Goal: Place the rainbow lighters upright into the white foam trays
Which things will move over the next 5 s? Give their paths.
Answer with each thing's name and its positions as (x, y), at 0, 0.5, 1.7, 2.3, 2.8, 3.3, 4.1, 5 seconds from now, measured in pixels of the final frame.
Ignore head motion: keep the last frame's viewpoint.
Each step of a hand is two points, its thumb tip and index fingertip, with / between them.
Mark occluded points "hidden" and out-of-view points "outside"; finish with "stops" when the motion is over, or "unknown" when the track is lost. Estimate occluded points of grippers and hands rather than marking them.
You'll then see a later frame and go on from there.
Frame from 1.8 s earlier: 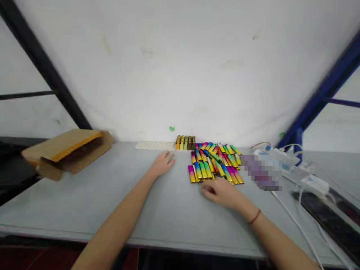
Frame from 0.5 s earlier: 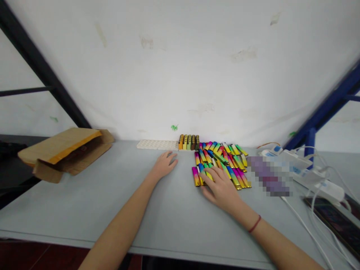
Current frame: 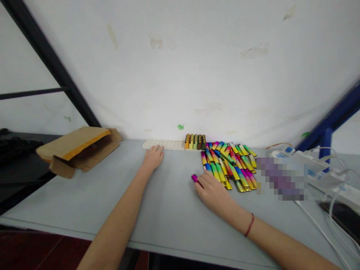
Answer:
white foam tray: (154, 144) (144, 156) (189, 173) (186, 173) (187, 174) (187, 174) (185, 170) (187, 168)
magenta-topped rainbow lighter: (197, 181) (196, 188) (215, 176) (225, 182) (225, 180) (204, 170) (177, 156) (177, 159)
left hand: (162, 153)/(164, 148) (154, 161)/(155, 159) (189, 188)/(190, 162) (177, 186)/(179, 165) (176, 187)/(177, 167) (176, 187)/(178, 167) (178, 181)/(179, 162) (178, 180)/(178, 160)
right hand: (197, 186)/(197, 190) (203, 193)/(195, 188) (213, 169)/(215, 182) (223, 172)/(224, 187) (224, 171)/(223, 185) unknown

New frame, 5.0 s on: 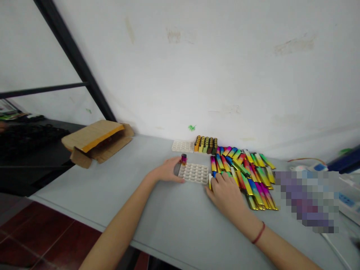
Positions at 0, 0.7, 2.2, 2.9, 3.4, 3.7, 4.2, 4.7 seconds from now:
white foam tray: (194, 173) (194, 176) (197, 178) (198, 178) (194, 179) (192, 179) (194, 178) (189, 178)
silver-and-gold rainbow lighter: (210, 181) (214, 195) (240, 180) (235, 180) (187, 177) (183, 177) (174, 179) (174, 179)
left hand: (184, 183)/(186, 161) (184, 184)/(185, 160) (186, 189)/(188, 166) (186, 189)/(188, 167) (185, 190)/(189, 167) (185, 189)/(188, 168) (182, 188)/(185, 167) (178, 188)/(181, 167)
right hand: (208, 186)/(212, 186) (218, 196)/(214, 195) (239, 162)/(239, 176) (231, 162)/(230, 175) (191, 167)/(189, 165) (188, 168)/(186, 163) (208, 165)/(210, 162) (209, 165)/(211, 167)

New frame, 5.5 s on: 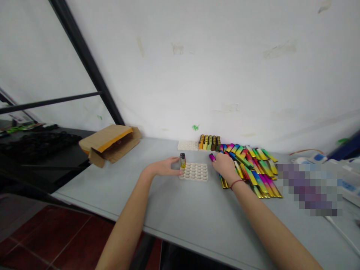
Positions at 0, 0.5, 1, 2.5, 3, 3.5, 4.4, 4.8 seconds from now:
magenta-topped rainbow lighter: (213, 159) (212, 157) (219, 164) (231, 170) hidden hidden (196, 158) (193, 161)
left hand: (183, 174)/(181, 160) (177, 149)/(175, 137) (216, 162)/(220, 159) (172, 156)/(177, 156) (174, 168)/(182, 162) (183, 180)/(184, 162) (193, 181)/(189, 160) unknown
right hand: (217, 161)/(217, 160) (213, 162)/(214, 161) (217, 171)/(220, 169) (230, 158)/(228, 172) unknown

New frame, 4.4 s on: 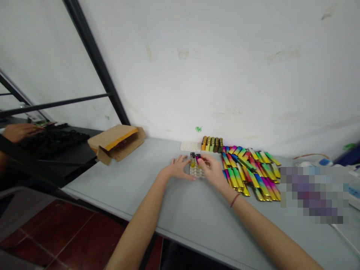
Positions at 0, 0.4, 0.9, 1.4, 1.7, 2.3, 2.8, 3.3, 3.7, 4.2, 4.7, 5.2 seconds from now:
white foam tray: (200, 170) (200, 171) (199, 171) (205, 170) stops
blue-topped rainbow lighter: (228, 178) (228, 178) (228, 178) (228, 178) (228, 178) (227, 178) (225, 173) (226, 167) (232, 170) (228, 172) (227, 172) (211, 161)
right hand: (199, 160)/(197, 159) (198, 163)/(195, 161) (196, 164)/(194, 162) (217, 160)/(214, 160) (228, 167)/(227, 167) (222, 176)/(223, 172) (224, 175)/(218, 169) (226, 156)/(220, 169) (231, 161)/(230, 174) (228, 164)/(227, 175) (227, 163)/(225, 175) (209, 162)/(209, 161)

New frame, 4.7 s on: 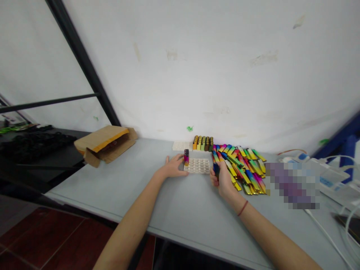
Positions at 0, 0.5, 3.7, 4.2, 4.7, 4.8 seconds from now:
blue-topped rainbow lighter: (217, 170) (201, 159) (186, 162) stops
right hand: (216, 161)/(214, 172) (199, 161)/(199, 159) unknown

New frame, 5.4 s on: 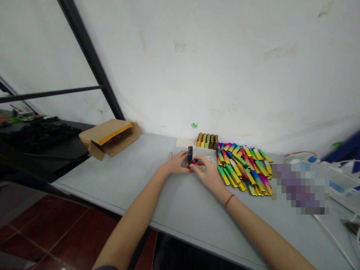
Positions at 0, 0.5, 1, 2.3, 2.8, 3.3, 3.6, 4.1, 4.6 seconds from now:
green-topped rainbow lighter: (223, 176) (223, 176) (217, 170) (219, 172) (221, 169) (226, 170) (225, 170) (211, 154) (196, 154)
right hand: (192, 165)/(191, 159) (195, 164)/(190, 157) (222, 172)/(218, 175) (219, 161)/(217, 175) (224, 158)/(219, 172) (228, 160)/(224, 174) (228, 160)/(224, 173) (205, 155)/(205, 156) (194, 155)/(195, 156)

